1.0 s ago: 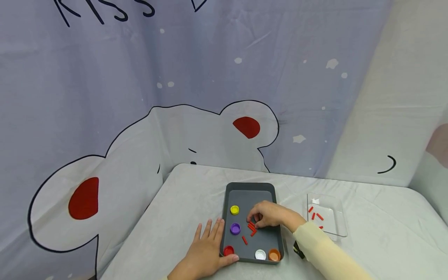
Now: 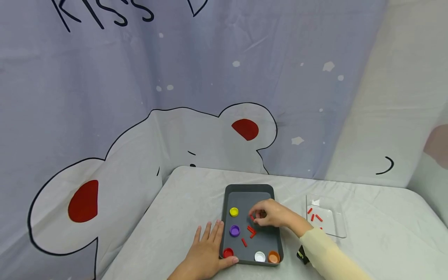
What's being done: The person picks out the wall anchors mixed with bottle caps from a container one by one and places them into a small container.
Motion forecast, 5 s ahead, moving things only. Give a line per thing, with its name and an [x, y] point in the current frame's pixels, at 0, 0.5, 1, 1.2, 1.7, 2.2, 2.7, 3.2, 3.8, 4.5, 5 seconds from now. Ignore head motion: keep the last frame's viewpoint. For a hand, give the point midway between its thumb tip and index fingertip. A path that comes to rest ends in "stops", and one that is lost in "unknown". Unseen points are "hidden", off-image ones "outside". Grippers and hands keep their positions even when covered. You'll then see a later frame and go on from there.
red wall anchor: [252, 218] [264, 208] [279, 203] [285, 203] [303, 202] [321, 205] [322, 212] stops
right hand: [250, 217] [261, 208] [277, 203] [282, 202] [300, 202] [317, 204] [318, 198] [297, 199] [273, 204] [254, 214] [249, 223]

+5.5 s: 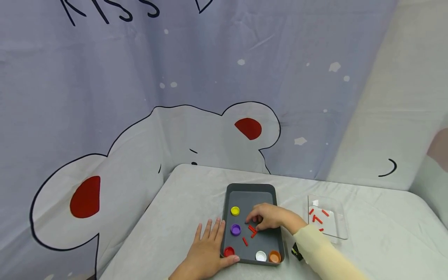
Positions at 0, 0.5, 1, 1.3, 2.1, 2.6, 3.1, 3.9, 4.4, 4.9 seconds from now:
red wall anchor: [252, 228] [252, 228] [252, 227] [251, 226] [250, 218] [259, 208] [277, 202] [308, 200] [323, 203] [320, 213]
right hand: [249, 225] [249, 226] [248, 224] [248, 223] [248, 218] [256, 208] [274, 201] [304, 200] [319, 203] [323, 203]

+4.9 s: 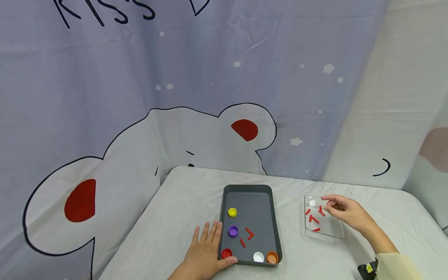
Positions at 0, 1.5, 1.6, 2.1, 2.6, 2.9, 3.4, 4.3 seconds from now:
right hand: [319, 203] [264, 208] [261, 210] [250, 221] [243, 231] [242, 236] [240, 239] [240, 242]

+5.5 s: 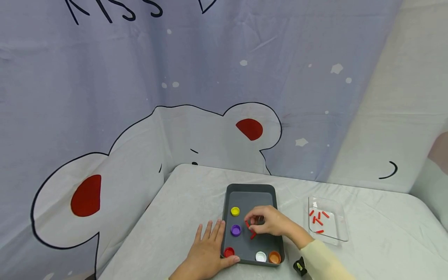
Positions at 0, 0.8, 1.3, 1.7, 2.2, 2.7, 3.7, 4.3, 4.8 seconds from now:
red wall anchor: [248, 225] [266, 213] [285, 209] [297, 208] [311, 208] [323, 209] [330, 226] stops
right hand: [245, 223] [264, 212] [281, 209] [293, 207] [307, 207] [319, 209] [298, 206] [271, 210] [257, 216]

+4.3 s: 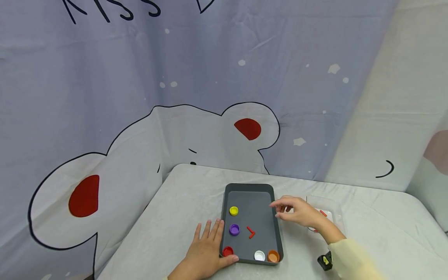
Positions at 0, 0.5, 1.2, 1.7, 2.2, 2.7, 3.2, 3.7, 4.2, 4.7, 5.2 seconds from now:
right hand: [270, 210] [255, 216] [248, 225] [247, 230] [248, 230] [249, 230] [250, 229] [250, 228] [250, 229] [251, 224] [251, 224]

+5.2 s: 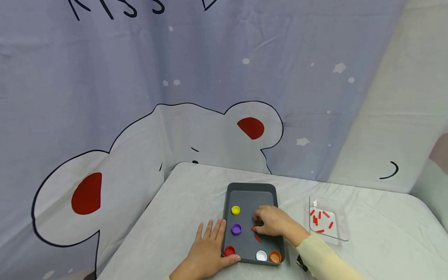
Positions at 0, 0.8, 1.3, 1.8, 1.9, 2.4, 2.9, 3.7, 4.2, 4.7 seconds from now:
red wall anchor: [253, 229] [255, 227] [255, 226] [255, 226] [255, 226] [253, 223] [257, 216] [287, 209] [314, 207] [328, 206]
right hand: [253, 224] [255, 222] [253, 226] [252, 227] [252, 227] [251, 224] [254, 217] [284, 209] [310, 209] [323, 207]

